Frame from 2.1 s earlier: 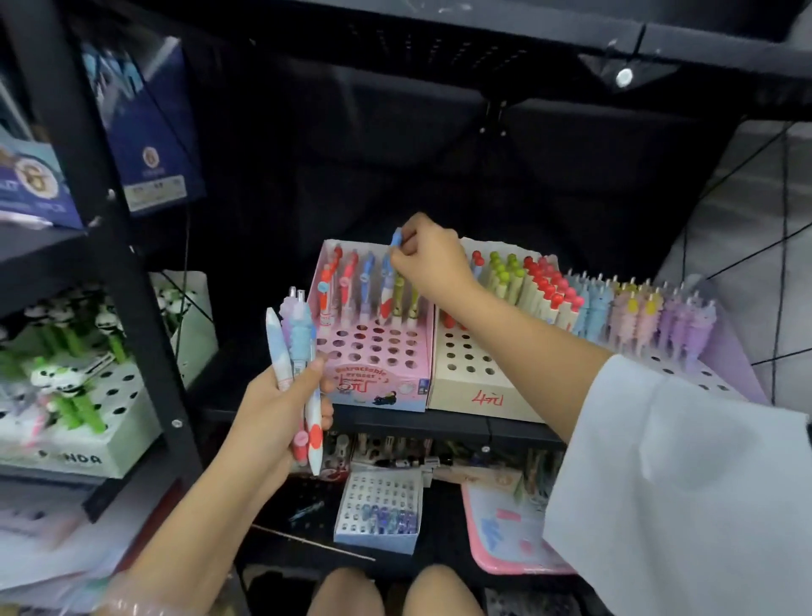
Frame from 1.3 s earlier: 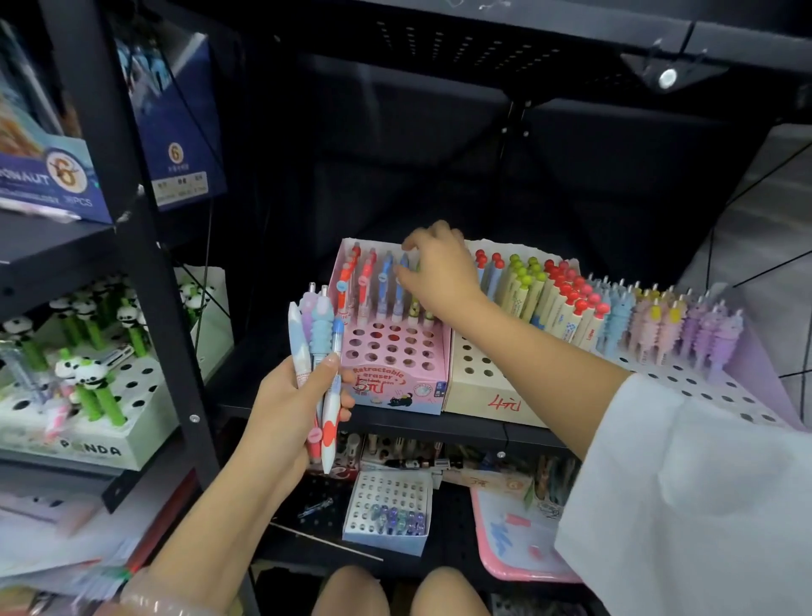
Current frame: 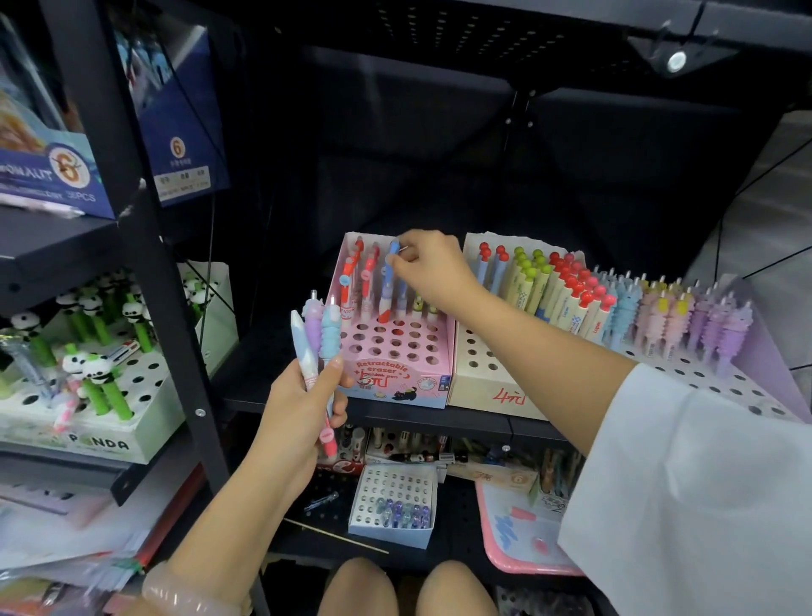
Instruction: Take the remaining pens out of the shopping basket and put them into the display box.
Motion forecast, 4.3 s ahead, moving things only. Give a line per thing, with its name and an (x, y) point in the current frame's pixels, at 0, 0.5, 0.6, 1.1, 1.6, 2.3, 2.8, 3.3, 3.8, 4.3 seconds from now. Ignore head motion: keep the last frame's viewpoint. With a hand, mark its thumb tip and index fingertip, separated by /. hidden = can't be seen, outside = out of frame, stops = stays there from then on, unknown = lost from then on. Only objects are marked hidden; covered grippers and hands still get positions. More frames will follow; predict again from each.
blue unicorn pen: (331, 338) (369, 339) (396, 339) (662, 270) (655, 308) hidden hidden hidden hidden hidden
white and blue pen with pink top: (310, 371) (342, 368) (370, 367) (515, 360) (538, 356) (535, 355) (495, 352) (419, 335) (383, 269) (365, 287)
purple unicorn pen: (313, 325) (347, 317) (375, 316) (525, 310) (541, 316) (522, 340) (466, 328) (348, 322) (287, 322) (310, 323)
left hand: (335, 355)/(345, 362) (374, 354)/(375, 357) (399, 352)/(402, 354) (534, 346)/(530, 371) (554, 349)/(549, 374) (539, 353)/(548, 362) (484, 329)/(501, 319) (381, 334)/(380, 319) (308, 328)/(323, 340) (306, 342)/(327, 341)
right hand: (394, 254)/(391, 254) (366, 301)/(374, 303) (390, 310)/(398, 310) (696, 218)/(688, 217) (665, 279)/(677, 271) (606, 292)/(610, 306) (483, 408)/(503, 382) (466, 284)/(476, 327) (394, 228)/(396, 239) (359, 283)/(381, 283)

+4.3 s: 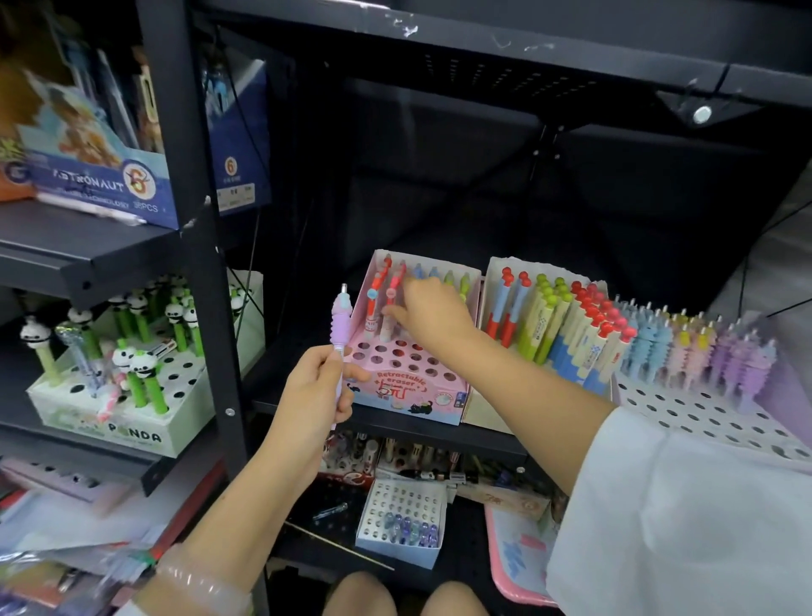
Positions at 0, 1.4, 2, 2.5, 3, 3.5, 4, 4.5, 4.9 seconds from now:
purple unicorn pen: (340, 333) (809, 369) (793, 388) hidden hidden hidden hidden hidden hidden
green and white pen: hidden hidden outside outside outside outside outside (742, 526) (633, 465)
blue and red pen with red cap: hidden hidden outside outside outside outside outside (745, 529) (620, 522)
cream and blue pen with pink cap: hidden hidden hidden hidden hidden hidden outside (700, 500) (588, 524)
purple unicorn pen: hidden hidden outside outside outside outside outside outside (652, 567)
left hand: (335, 351)/(355, 351) (693, 435)/(714, 408) (732, 472)/(753, 452) outside outside outside outside outside/(703, 593) (584, 517)/(616, 553)
right hand: (386, 298)/(406, 299) outside (809, 393)/(810, 362) outside outside outside outside (716, 547)/(684, 540) (611, 503)/(592, 518)

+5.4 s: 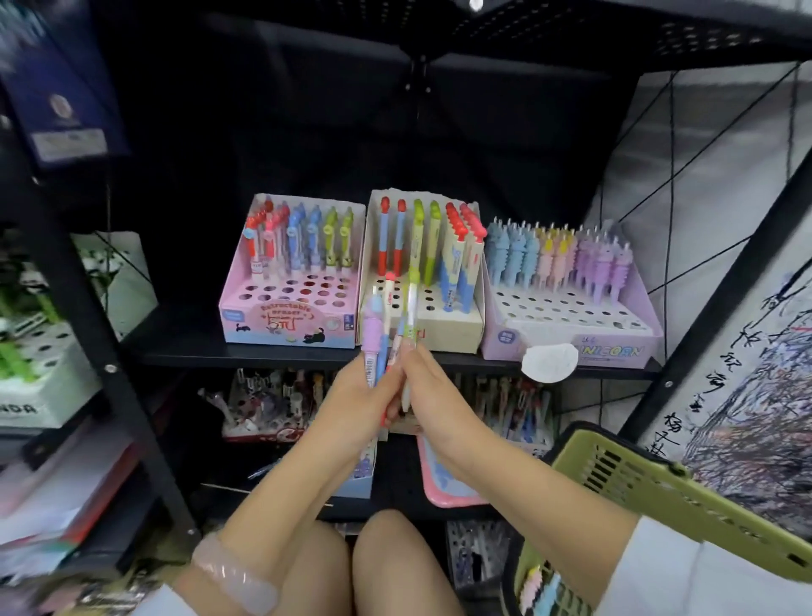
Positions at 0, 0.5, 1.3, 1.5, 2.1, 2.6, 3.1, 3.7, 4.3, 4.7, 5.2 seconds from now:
green and white pen: (411, 324) (382, 304) (339, 246) hidden hidden hidden hidden hidden hidden hidden hidden
blue and red pen with red cap: (397, 345) (364, 303) (270, 272) (279, 266) (398, 211) (394, 243) (401, 228) stops
cream and blue pen with pink cap: (384, 330) (355, 276) (257, 263) (264, 258) (319, 260) (321, 261) (363, 264) (514, 236) (445, 241) (438, 255) (439, 262)
purple unicorn pen: (372, 338) (334, 292) (231, 267) (236, 263) (295, 264) (297, 266) (342, 265) (425, 271) (390, 270) (388, 269) (395, 272)
left hand: (403, 354)/(411, 376) (375, 324)/(373, 318) (266, 288)/(290, 304) (275, 284)/(299, 296) (316, 287)/(333, 291) (316, 294)/(333, 298) (358, 288)/(376, 289) (414, 295)/(432, 300) (385, 297)/(396, 285) (384, 298)/(394, 285) (397, 292)/(399, 280)
right hand: (398, 338)/(368, 345) (379, 243)/(391, 253) (328, 229)/(341, 239) (303, 211)/(311, 225) (406, 172)/(416, 174) (385, 218)/(395, 224) (360, 246)/(363, 258) (516, 209)/(522, 215) (438, 219)/(453, 219) (431, 236)/(445, 237) (397, 239)/(395, 257)

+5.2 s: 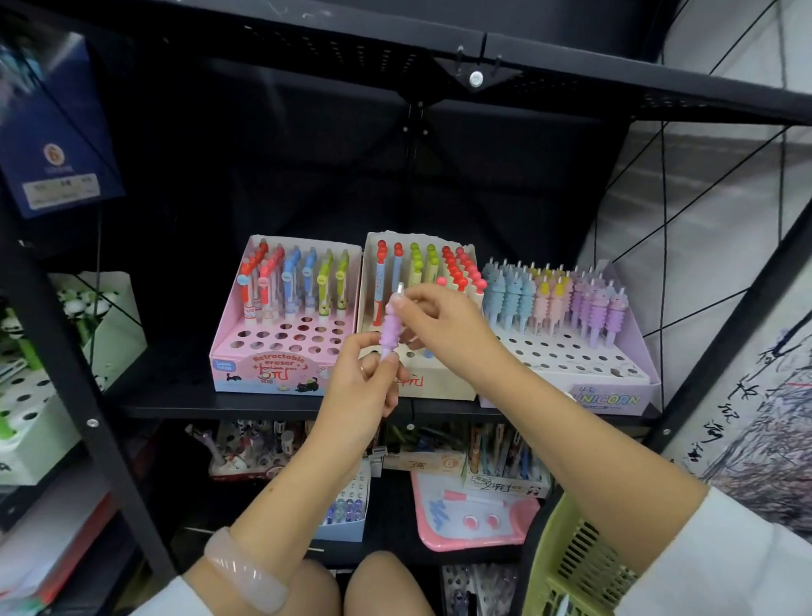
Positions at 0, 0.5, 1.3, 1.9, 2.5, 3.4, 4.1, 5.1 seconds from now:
purple unicorn pen: (391, 330) (593, 288) (613, 323) (636, 346) (636, 346) (636, 346) (636, 346) hidden
blue unicorn pen: hidden hidden hidden hidden hidden hidden (624, 517) (581, 382)
purple unicorn pen: hidden hidden hidden outside outside outside (626, 532) (554, 382)
blue unicorn pen: hidden hidden hidden hidden hidden outside (589, 523) (579, 465)
left hand: (393, 347)/(395, 335) (512, 361)/(525, 338) (556, 374)/(574, 354) (604, 581)/(620, 568) (592, 564)/(610, 560) (593, 560)/(614, 563) (630, 537)/(637, 527) (590, 386)/(617, 403)
right hand: (393, 295)/(390, 311) (603, 248)/(616, 256) (603, 323)/(606, 312) outside outside outside (593, 562)/(611, 497) (597, 407)/(592, 409)

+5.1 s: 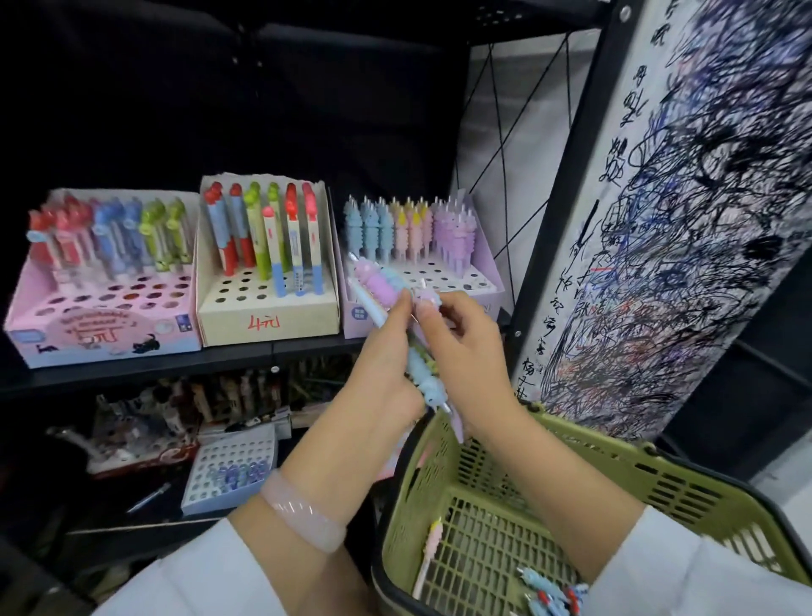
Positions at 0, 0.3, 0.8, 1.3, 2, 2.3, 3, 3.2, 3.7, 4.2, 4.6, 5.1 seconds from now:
purple unicorn pen: (431, 318) (475, 262) (484, 221) (476, 235) (468, 229) (468, 229) (468, 229) (468, 229) (468, 229) hidden hidden hidden
blue unicorn pen: (396, 282) (401, 276) (386, 264) (374, 265) (386, 202) (370, 211) (353, 236) stops
purple unicorn pen: (381, 290) (379, 262) (374, 267) (357, 261) (334, 279) (321, 272) (335, 276) (330, 274) (389, 243) (470, 242) hidden hidden
blue unicorn pen: hidden (428, 358) (410, 354) (393, 361) (355, 374) (333, 375) (349, 381) (345, 382) (373, 371) (383, 349) (380, 340) (384, 263)
blue unicorn pen: (412, 362) (393, 324) (383, 327) (365, 331) (329, 342) (313, 345) (329, 351) (325, 350) (355, 349) (364, 348) (361, 347) (345, 343)
green and white pen: hidden (408, 326) (393, 321) (376, 329) hidden hidden hidden hidden (367, 349) (371, 326) (362, 312) (342, 301)
left hand: (414, 288)/(440, 301) (400, 258)/(410, 274) (397, 271)/(400, 277) (383, 270)/(385, 274) (352, 277)/(355, 290) (340, 280)/(338, 293) (354, 286)/(352, 295) (350, 283)/(349, 293) (373, 276)/(380, 290) (380, 281)/(389, 293) (370, 277)/(388, 288) (349, 271)/(365, 279)
right hand: (415, 304)/(409, 306) (487, 210)/(473, 239) (485, 196)/(501, 198) (476, 229)/(487, 244) (397, 175)/(405, 179) (372, 189)/(383, 187) (350, 235)/(362, 233) (363, 249)/(370, 250) (390, 212)/(384, 227) (466, 228)/(477, 233) (433, 230)/(438, 229) (395, 215)/(383, 226)

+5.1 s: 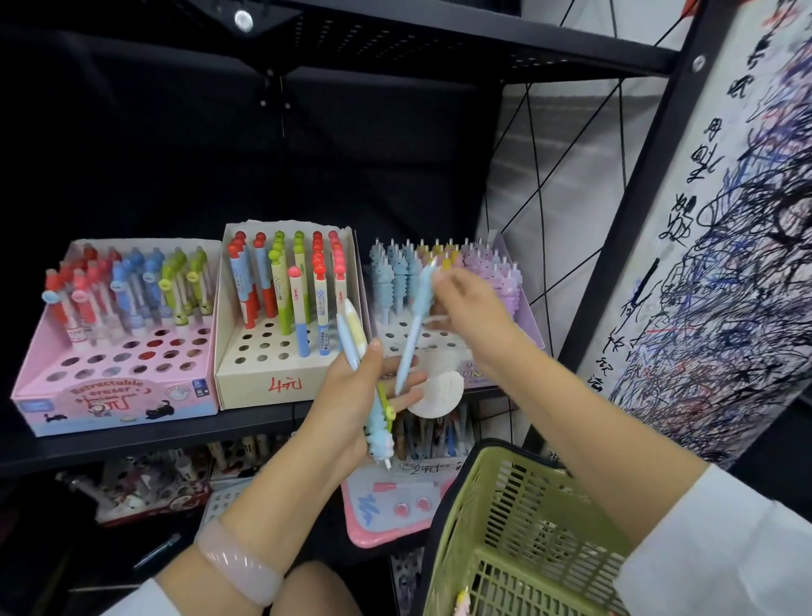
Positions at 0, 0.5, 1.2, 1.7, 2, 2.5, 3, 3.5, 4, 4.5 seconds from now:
blue unicorn pen: (416, 324) (412, 270) (402, 288) (402, 288) (402, 288) (402, 288) (402, 288) hidden hidden hidden
blue unicorn pen: (374, 417) (351, 411) (355, 393) (433, 290) (437, 270) (427, 272) (420, 287) hidden hidden hidden
green and white pen: (370, 368) (345, 353) (332, 367) (360, 382) (342, 369) (312, 357) (312, 353) (266, 330) (169, 294) (193, 292)
left hand: (379, 336)/(396, 343) (353, 334)/(358, 371) (321, 320)/(344, 355) (365, 350)/(369, 367) (345, 346)/(364, 354) (318, 342)/(314, 336) (288, 329)/(303, 336) (233, 331)/(231, 330) (143, 353)/(127, 343) (101, 388)/(95, 347)
right hand: (430, 273)/(417, 286) (416, 233)/(416, 239) (372, 344)/(384, 361) (457, 252)/(444, 263) (434, 236)/(443, 247) (422, 240)/(434, 251) (415, 279)/(422, 252) (321, 284)/(315, 290) (174, 234)/(183, 231) (181, 265)/(204, 263)

